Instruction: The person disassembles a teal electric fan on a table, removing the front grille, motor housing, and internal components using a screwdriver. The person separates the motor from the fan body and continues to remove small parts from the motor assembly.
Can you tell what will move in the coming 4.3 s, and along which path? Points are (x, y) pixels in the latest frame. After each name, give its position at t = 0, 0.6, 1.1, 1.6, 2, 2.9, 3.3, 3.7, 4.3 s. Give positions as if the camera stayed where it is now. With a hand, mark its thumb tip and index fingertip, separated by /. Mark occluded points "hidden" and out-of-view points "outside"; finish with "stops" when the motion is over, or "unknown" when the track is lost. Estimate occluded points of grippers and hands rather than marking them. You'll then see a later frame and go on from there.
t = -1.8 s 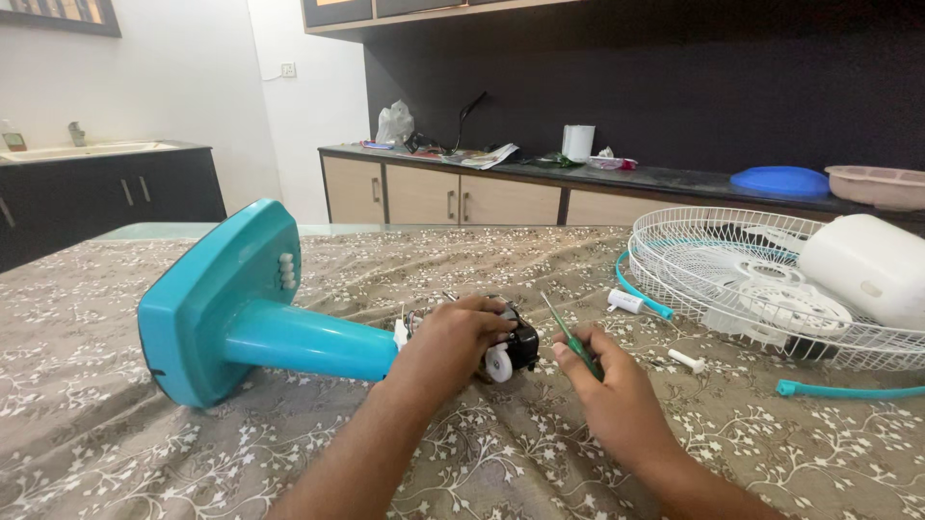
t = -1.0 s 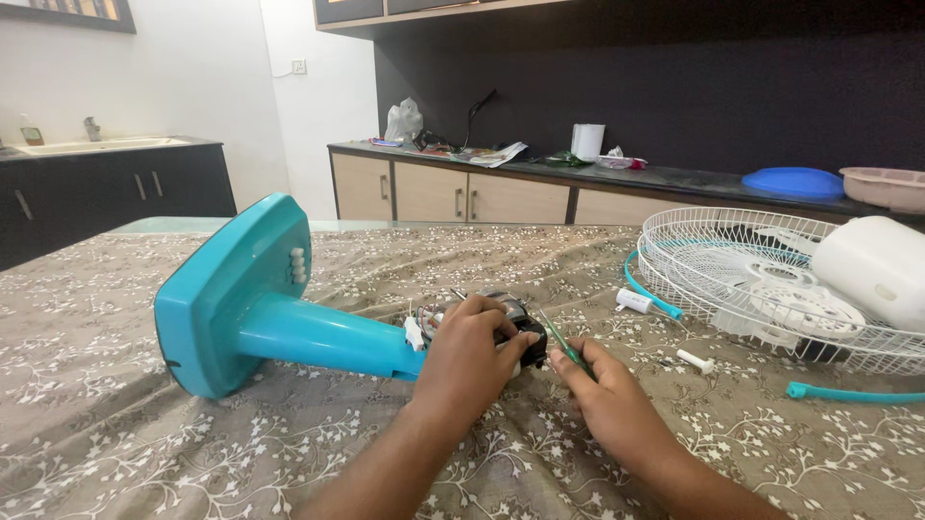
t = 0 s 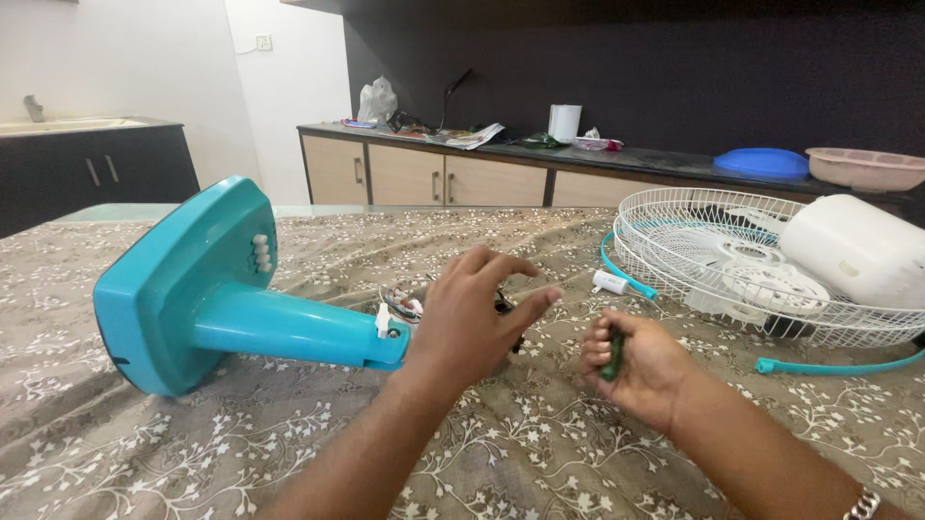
teal fan base with stand: (221, 302) (221, 302) (221, 302) (220, 301) (268, 260) (423, 171) (457, 197) (440, 208) (439, 208)
metal fan motor with black gearbox: (499, 309) (486, 314) (478, 318) (474, 310) (481, 314) (493, 309) (485, 326) (456, 323) (459, 326)
green-handled screwdriver: (611, 354) (596, 329) (584, 308) (525, 312) (522, 312) (534, 337) (495, 354) (467, 342) (512, 326)
left hand: (554, 297)/(527, 275) (471, 319)/(462, 286) (413, 346)/(407, 356) (346, 310)/(358, 333) (357, 284)/(362, 298) (406, 231)/(428, 255) (423, 237)/(446, 258) (405, 277)/(418, 278) (449, 368)/(441, 300)
right hand: (602, 303)/(595, 319) (620, 324)/(627, 316) (555, 304)/(566, 315) (517, 312)/(518, 316) (522, 323)/(512, 333) (508, 344)/(517, 330) (482, 364)/(490, 346) (446, 355)/(465, 336) (504, 309)/(493, 293)

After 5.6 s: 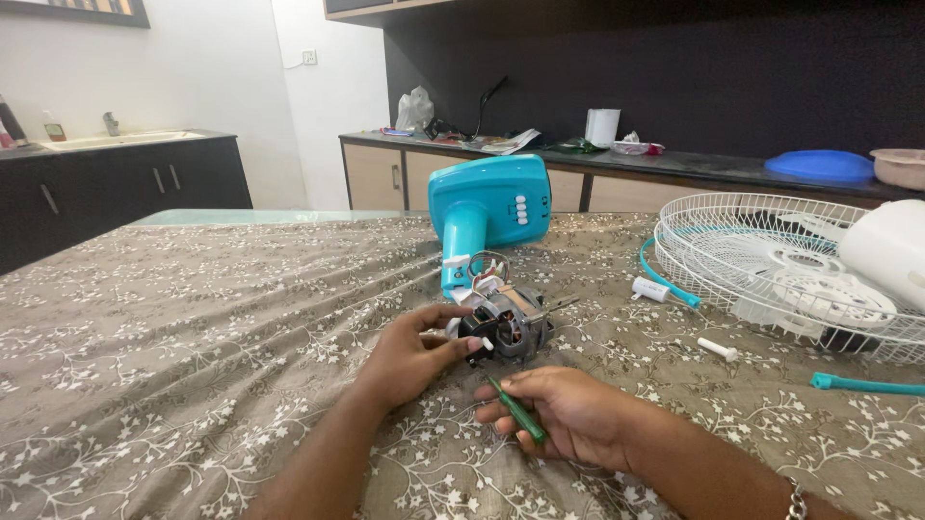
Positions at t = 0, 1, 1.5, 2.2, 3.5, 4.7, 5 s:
green-handled screwdriver: (516, 409) (517, 408) (519, 415) (525, 417) (492, 372) (493, 374) (501, 375)
right hand: (510, 381)/(483, 397) (510, 384)/(489, 402) (500, 387)/(489, 406) (498, 383)/(487, 397) (502, 375)/(499, 401) (499, 383)/(497, 393) (506, 385)/(511, 391)

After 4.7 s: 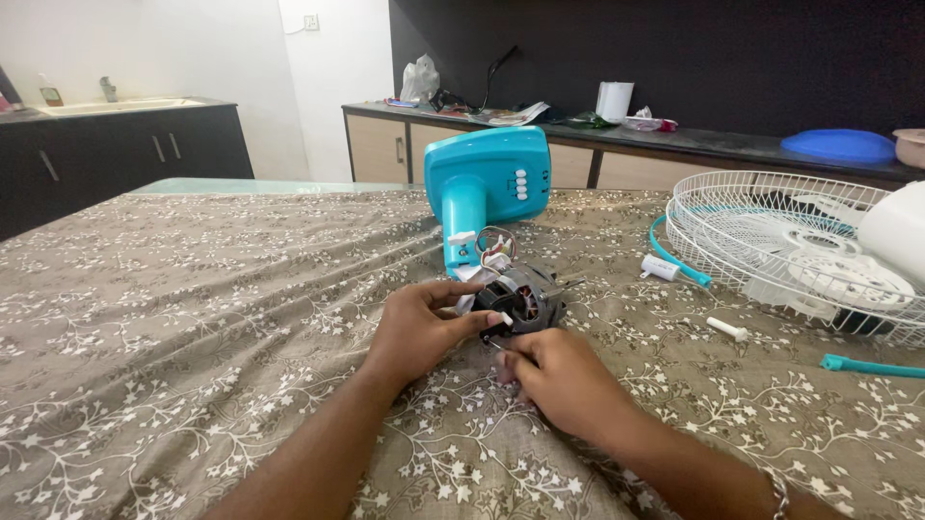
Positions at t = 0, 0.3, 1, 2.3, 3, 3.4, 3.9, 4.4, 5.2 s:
green-handled screwdriver: (499, 347) (506, 349) hidden (507, 349) (512, 353) (503, 342) (541, 390) stops
right hand: (504, 356)/(502, 366) (511, 359)/(516, 364) (521, 361)/(521, 358) (509, 361)/(514, 352) (501, 361)/(514, 353) (506, 354)/(506, 374) (512, 355)/(503, 378) (514, 349)/(503, 365) (511, 347)/(500, 365)

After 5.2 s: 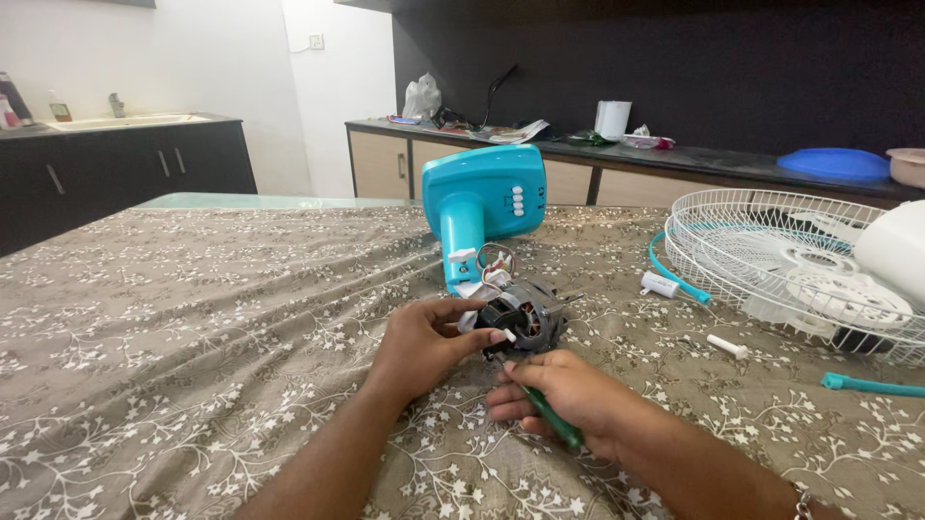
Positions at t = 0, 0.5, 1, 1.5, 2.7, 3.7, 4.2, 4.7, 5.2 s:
green-handled screwdriver: (543, 409) (539, 410) (525, 361) (527, 356) (527, 343) (527, 344) (518, 346) (515, 355) (521, 349)
left hand: (495, 340)/(482, 305) (496, 342)/(480, 304) (491, 337)/(481, 308) (478, 319)/(480, 312) (492, 338)/(479, 311) stops
right hand: (511, 364)/(500, 382) (502, 370)/(500, 377) (510, 364)/(499, 384) (496, 356)/(494, 376) (492, 362)/(499, 370) stops

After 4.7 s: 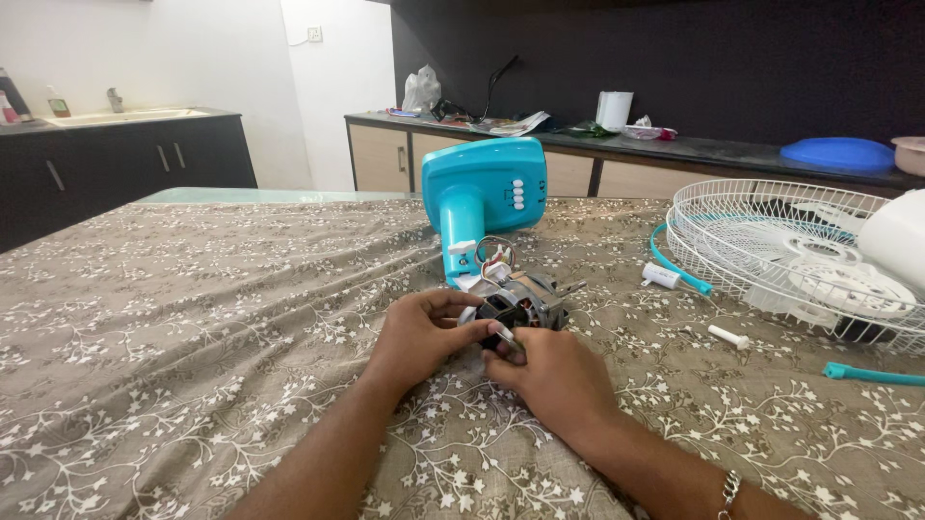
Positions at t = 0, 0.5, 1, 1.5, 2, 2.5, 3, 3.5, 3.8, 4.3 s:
green-handled screwdriver: (513, 344) (520, 338) (510, 349) (524, 335) (529, 347) (695, 300) (738, 311) (744, 310) hidden hidden
left hand: (489, 331)/(476, 307) (490, 324)/(480, 299) (491, 326)/(478, 302) (490, 324)/(478, 300) (494, 326)/(483, 297) (499, 332)/(495, 300) (496, 343)/(501, 305) (476, 354)/(506, 304) (481, 353)/(507, 302) (476, 339)/(487, 292)
right hand: (485, 359)/(509, 365) (490, 355)/(493, 359) (485, 358)/(515, 362) (492, 357)/(502, 353) (497, 365)/(510, 370) (651, 318)/(642, 312) (713, 335)/(701, 331) (705, 333)/(707, 321) (628, 306)/(624, 293) (509, 354)/(499, 309)

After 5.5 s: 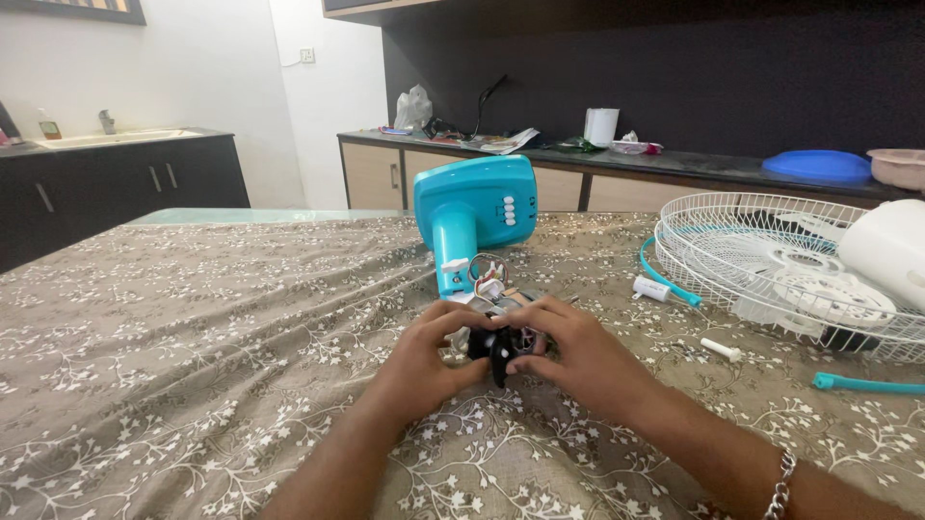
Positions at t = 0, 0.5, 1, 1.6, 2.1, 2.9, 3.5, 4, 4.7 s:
green-handled screwdriver: hidden hidden (717, 287) (706, 296) (527, 352) (576, 324) (633, 355) (642, 374) (630, 363)
black plastic gearbox cover: (499, 355) (508, 366) (659, 305) (670, 334) (678, 337) stops
white plastic gear shaft: (504, 352) (497, 352) (501, 359) (495, 349) (490, 347) (520, 313) (574, 313) (593, 310) (565, 326)
small white plastic gear: hidden hidden hidden hidden hidden (535, 388) (562, 445) (550, 326) (539, 330)
left hand: (486, 369)/(488, 327) (494, 374)/(491, 338) (498, 367)/(501, 349) (495, 373)/(470, 321) (487, 360)/(459, 315) (499, 346)/(483, 292) (609, 480)/(615, 446) (556, 332)/(552, 315) (531, 331)/(541, 310)
right hand: (514, 374)/(498, 325) (516, 382)/(503, 351) (662, 307)/(673, 304) (658, 317)/(675, 315) (497, 353)/(508, 385) (545, 327)/(540, 346) (601, 313)/(579, 314) (614, 310)/(600, 342) (587, 333)/(564, 331)

